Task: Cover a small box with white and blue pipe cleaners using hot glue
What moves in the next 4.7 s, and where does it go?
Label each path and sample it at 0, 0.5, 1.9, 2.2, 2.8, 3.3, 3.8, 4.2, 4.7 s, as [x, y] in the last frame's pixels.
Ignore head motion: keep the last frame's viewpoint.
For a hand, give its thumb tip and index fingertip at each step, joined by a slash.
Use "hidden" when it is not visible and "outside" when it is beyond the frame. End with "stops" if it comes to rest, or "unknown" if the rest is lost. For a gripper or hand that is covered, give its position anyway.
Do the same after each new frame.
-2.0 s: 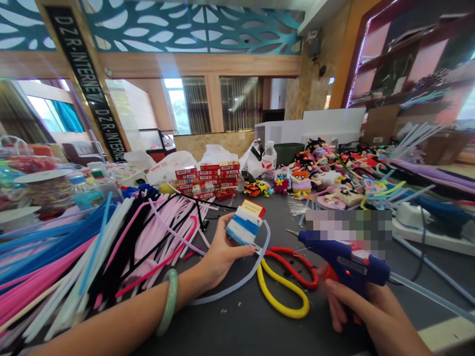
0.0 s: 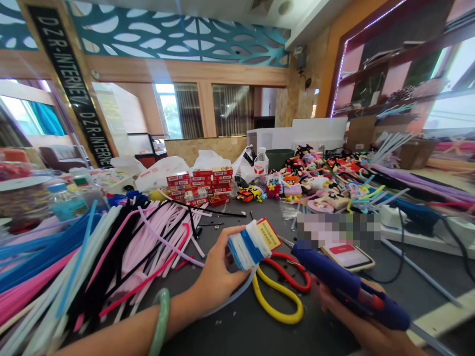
small box wrapped in blue and white pipe cleaners: [253, 243] [248, 245] [256, 262] [256, 261] stops
dark blue hot glue gun: [347, 284] [346, 285] [337, 288] [334, 286] [335, 286] [334, 285] [331, 288] stops
left hand: [257, 268]/[246, 233] [244, 274]/[242, 231] [239, 278]/[256, 246] [243, 277]/[257, 245] [248, 275]/[256, 244] [242, 278]/[257, 244] [241, 281]/[255, 244] [239, 282]/[254, 245] [238, 282]/[253, 243]
right hand: [314, 288]/[319, 299] [318, 295]/[321, 299] [316, 300]/[321, 310] [315, 300]/[319, 307] [313, 300]/[318, 308] [314, 300]/[315, 307] [315, 300]/[316, 310] [315, 300]/[329, 317] [314, 302]/[331, 323]

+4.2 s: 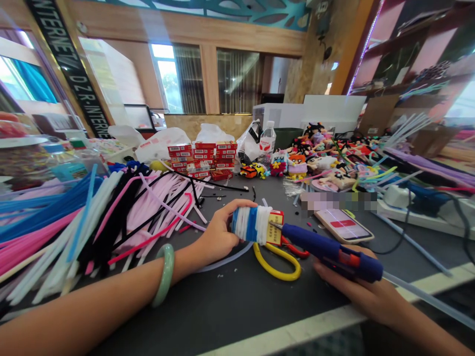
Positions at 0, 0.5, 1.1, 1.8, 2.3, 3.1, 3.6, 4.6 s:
dark blue hot glue gun: [332, 252] [331, 253] [326, 253] [322, 251] [321, 248] [323, 244] [324, 243] [328, 242]
left hand: [240, 243]/[256, 211] [238, 243]/[255, 210] [236, 240]/[253, 207] [235, 241]/[252, 200] [241, 241]/[253, 199] [260, 241]/[254, 195] [259, 241]/[254, 197] [258, 242]/[255, 199]
right hand: [314, 260]/[324, 276] [313, 261]/[326, 280] [315, 261]/[322, 279] [313, 260]/[317, 276] [313, 260]/[317, 278] [311, 261]/[311, 266] [311, 259]/[320, 274] [313, 253]/[322, 276]

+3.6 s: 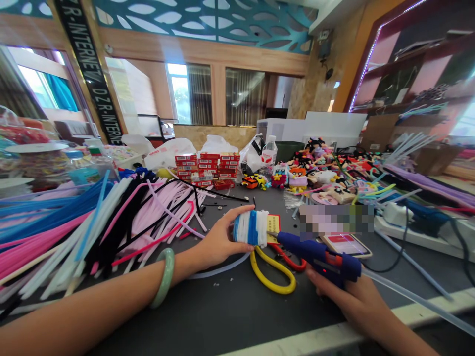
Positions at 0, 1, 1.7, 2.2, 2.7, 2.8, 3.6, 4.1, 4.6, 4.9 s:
right hand: [307, 273]/[317, 290] [307, 267]/[317, 291] [309, 267]/[308, 281] [305, 268]/[308, 284] [309, 271]/[316, 291] [309, 271]/[316, 292] [308, 273]/[319, 296] [309, 274]/[315, 291] [311, 271]/[314, 285] [311, 277]/[315, 276]

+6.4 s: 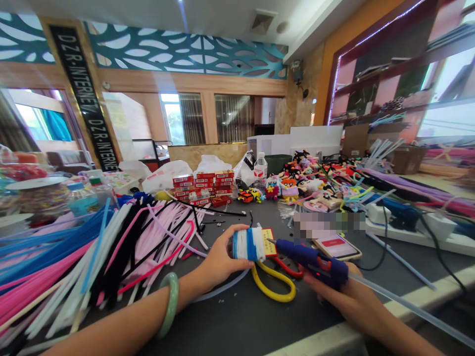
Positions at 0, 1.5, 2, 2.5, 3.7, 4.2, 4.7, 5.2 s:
right hand: [304, 275]/[318, 295] [304, 278]/[304, 284] [302, 279]/[299, 284] [300, 277]/[298, 283] [306, 279]/[309, 290] [306, 280]/[309, 288] [308, 283]/[312, 289] [309, 283]/[316, 294]

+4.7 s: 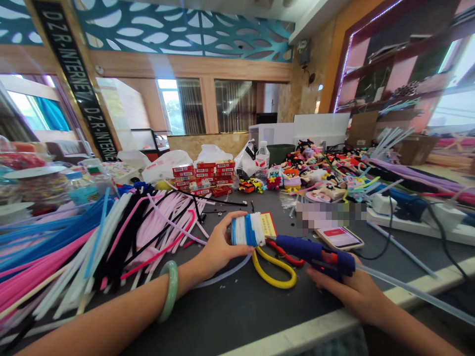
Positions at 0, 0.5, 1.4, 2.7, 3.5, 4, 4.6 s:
dark blue hot glue gun: [317, 255] [318, 256] [320, 256] [322, 256] [322, 255] [324, 256] [329, 257]
left hand: [256, 253]/[247, 216] [256, 251]/[246, 217] [256, 256]/[248, 217] [254, 249]/[250, 224] [253, 245]/[251, 225] [252, 239]/[251, 228] [250, 235]/[250, 236]
right hand: [308, 271]/[312, 276] [309, 272]/[316, 282] stops

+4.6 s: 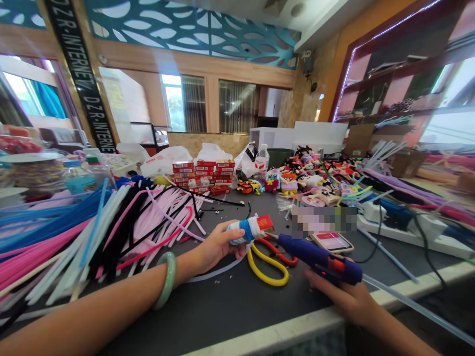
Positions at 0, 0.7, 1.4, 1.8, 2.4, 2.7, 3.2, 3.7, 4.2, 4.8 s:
small box wrapped in blue and white pipe cleaners: [250, 229] [254, 233] [256, 238] [255, 238] [254, 239] [254, 239] [255, 238] stops
dark blue hot glue gun: [321, 258] [326, 268] [324, 271] [323, 269] [323, 274] [323, 274] [323, 273] stops
left hand: [247, 233]/[246, 234] [245, 233]/[252, 240] [247, 235]/[252, 245] unknown

